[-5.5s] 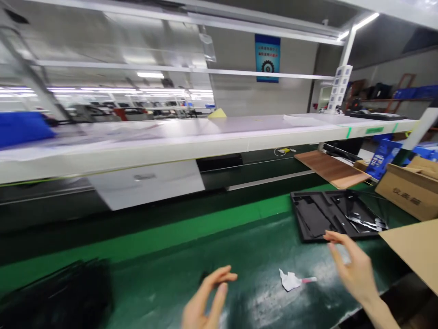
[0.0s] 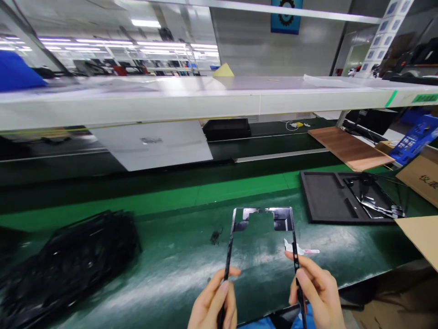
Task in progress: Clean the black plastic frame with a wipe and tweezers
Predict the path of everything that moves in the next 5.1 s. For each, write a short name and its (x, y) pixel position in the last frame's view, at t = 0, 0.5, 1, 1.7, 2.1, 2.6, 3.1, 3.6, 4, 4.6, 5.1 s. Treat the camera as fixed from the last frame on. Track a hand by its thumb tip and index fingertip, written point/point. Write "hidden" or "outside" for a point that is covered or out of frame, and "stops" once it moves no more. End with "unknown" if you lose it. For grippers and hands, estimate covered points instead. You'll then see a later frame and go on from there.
black plastic frame: (263, 270) (271, 243) (270, 240) (255, 235) stops
white wipe: (292, 248) (292, 248) (292, 248) (292, 248) (292, 248) (292, 248) (294, 246) (303, 253) (303, 247) (276, 247) (268, 270)
pink-handled tweezers: (310, 251) (310, 251) (310, 251) (314, 255) (312, 256) (313, 255) (312, 259) (316, 265) hidden hidden hidden
right hand: (299, 266)/(285, 253) (287, 235)/(286, 228) (296, 249)/(294, 240) (309, 253)/(308, 250) (308, 255)/(311, 251) (309, 258)/(313, 254) (307, 259)/(311, 249) (314, 265)/(313, 271) (313, 254)/(311, 254) (289, 256)/(281, 239) (273, 270)/(267, 276)

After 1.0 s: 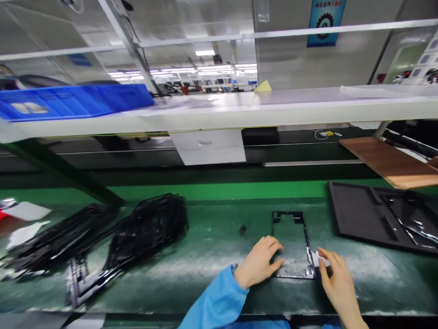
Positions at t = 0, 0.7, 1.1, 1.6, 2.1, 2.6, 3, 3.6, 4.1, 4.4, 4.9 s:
black plastic frame: (292, 244) (278, 236) stops
white wipe: (315, 259) (315, 259) (315, 259) (315, 259) (318, 254) (328, 262) (329, 254) (302, 246) (296, 264) (304, 274) (288, 256)
pink-handled tweezers: (326, 263) (339, 270) (337, 271) (339, 271) (338, 275) (342, 282) hidden hidden hidden hidden (301, 266)
left hand: (283, 262)/(282, 251) (279, 272)/(286, 267) (254, 298)/(253, 287) (249, 289)/(251, 296) (240, 245)/(243, 246) (318, 277)/(327, 272) (321, 259)/(320, 271) (294, 256)/(294, 262) (297, 278)/(302, 261) (288, 274)/(288, 290) (290, 265)/(286, 266)
right hand: (319, 260)/(316, 250) (334, 267)/(332, 264) (332, 269)/(335, 266) (333, 273)/(337, 270) (330, 273)/(335, 264) (339, 281)/(337, 287) (339, 267)/(335, 268) (313, 261)/(305, 244) (297, 269)/(290, 275) (305, 272)/(297, 283) (300, 270)/(292, 260)

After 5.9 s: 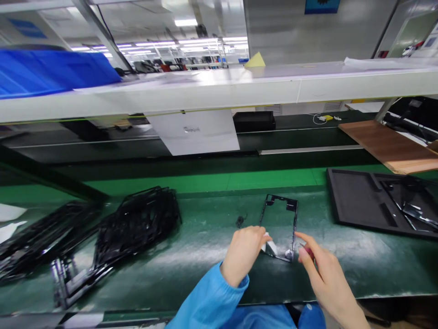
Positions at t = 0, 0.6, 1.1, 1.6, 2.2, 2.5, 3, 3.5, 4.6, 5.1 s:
black plastic frame: (278, 226) (278, 226) (278, 226) (278, 226) (278, 226) (276, 223) (283, 218) (283, 216) (286, 217) (289, 221)
white wipe: (269, 246) (265, 264) (274, 273) (281, 271) (280, 261) (282, 233) (279, 214) (272, 214) (272, 233) (271, 250)
pink-handled tweezers: (309, 250) (285, 262) (295, 266) hidden hidden hidden hidden hidden hidden hidden
left hand: (271, 240)/(265, 249) (273, 271)/(266, 269) (277, 253)/(278, 243) (278, 266)/(282, 270) (285, 281)/(285, 277) (266, 260)/(268, 217) (273, 248)/(273, 207) (275, 242)/(272, 207) (272, 227)/(274, 210) (275, 227)/(275, 211)
right hand: (300, 252)/(293, 238) (284, 260)/(276, 267) (283, 269)/(284, 274) (289, 262)/(279, 260) (283, 255)/(276, 255) (288, 232)/(281, 231) (287, 213)/(281, 216) (281, 211)/(274, 214) (275, 230)/(275, 236) (274, 249)/(275, 255)

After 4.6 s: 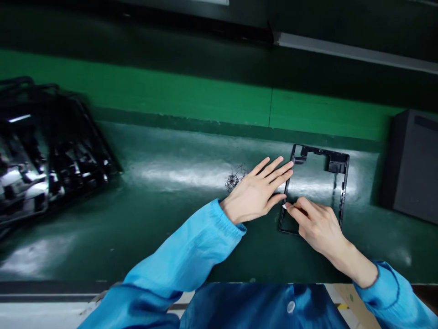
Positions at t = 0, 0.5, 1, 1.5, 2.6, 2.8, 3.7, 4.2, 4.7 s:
black plastic frame: (315, 191) (314, 193) (313, 192) (310, 195) (313, 197) (312, 198) (316, 203) (309, 200) (310, 205)
white wipe: (286, 207) (281, 230) (302, 235) (303, 239) (295, 236) (317, 246) (294, 245) (284, 248) (293, 257)
left hand: (287, 198)/(293, 172) (289, 197)/(294, 172) (289, 195)/(294, 172) (288, 195)/(294, 171) (286, 197)/(295, 172) (286, 197)/(296, 172) (298, 192)/(312, 173) (300, 200)/(298, 173) (299, 202)/(299, 174)
right hand: (294, 208)/(289, 211) (287, 234)/(285, 234) (311, 245)/(306, 242) (309, 248)/(304, 242) (302, 246)/(298, 247) (326, 254)/(315, 248) (305, 251)/(295, 246) (291, 250)/(287, 251) (307, 264)/(294, 258)

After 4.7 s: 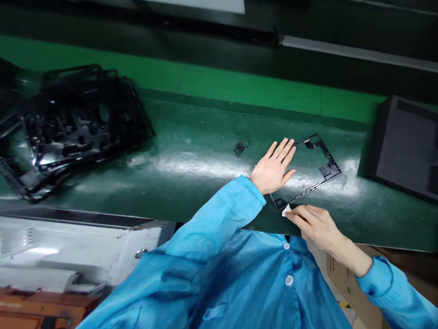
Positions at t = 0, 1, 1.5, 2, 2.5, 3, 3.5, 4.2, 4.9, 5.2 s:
black plastic frame: (303, 174) (302, 170) (302, 172) (303, 171) (306, 179) (311, 179) (308, 177) (309, 208) (307, 207) (306, 205)
white wipe: (286, 211) (275, 209) (286, 206) (292, 200) (309, 215) (313, 237) (350, 222) (320, 189) (291, 175) (281, 176)
left hand: (294, 171)/(295, 148) (295, 172)/(295, 148) (295, 171)/(296, 148) (294, 171)/(296, 148) (307, 176)/(311, 168) (317, 235)/(310, 239) (275, 204)/(284, 194) (303, 261)/(307, 231) (303, 262)/(300, 235) (301, 255)/(300, 234)
right hand: (297, 215)/(287, 213) (280, 211)/(277, 209) (288, 204)/(287, 204) (293, 199)/(294, 200) (322, 208)/(317, 209) (317, 237)/(314, 222) (351, 223)/(342, 214) (328, 192)/(316, 179) (305, 176)/(290, 174) (297, 176)/(280, 175)

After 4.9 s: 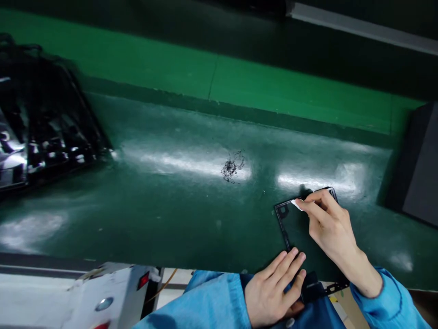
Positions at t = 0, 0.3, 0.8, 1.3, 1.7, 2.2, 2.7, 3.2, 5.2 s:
black plastic frame: (313, 242) (314, 241) (318, 254) (321, 257) (320, 256) (322, 257) (320, 253) (320, 252) outside
white wipe: (297, 204) (283, 207) (308, 209) (307, 223) (301, 253) (312, 233) (299, 263) (298, 265) (420, 328)
left hand: (305, 305)/(303, 273) (304, 299)/(304, 273) (298, 309)/(291, 272) (294, 304)/(290, 270) (294, 305)/(290, 269) (296, 307)/(291, 268) (296, 304)/(290, 264) (296, 301)/(289, 263) outside
right hand: (314, 206)/(296, 203) (305, 208)/(283, 205) (325, 206)/(308, 204) (319, 215)/(304, 214) (316, 244)/(297, 242) (319, 217)/(303, 214) (312, 246)/(296, 243) (311, 246)/(296, 243) outside

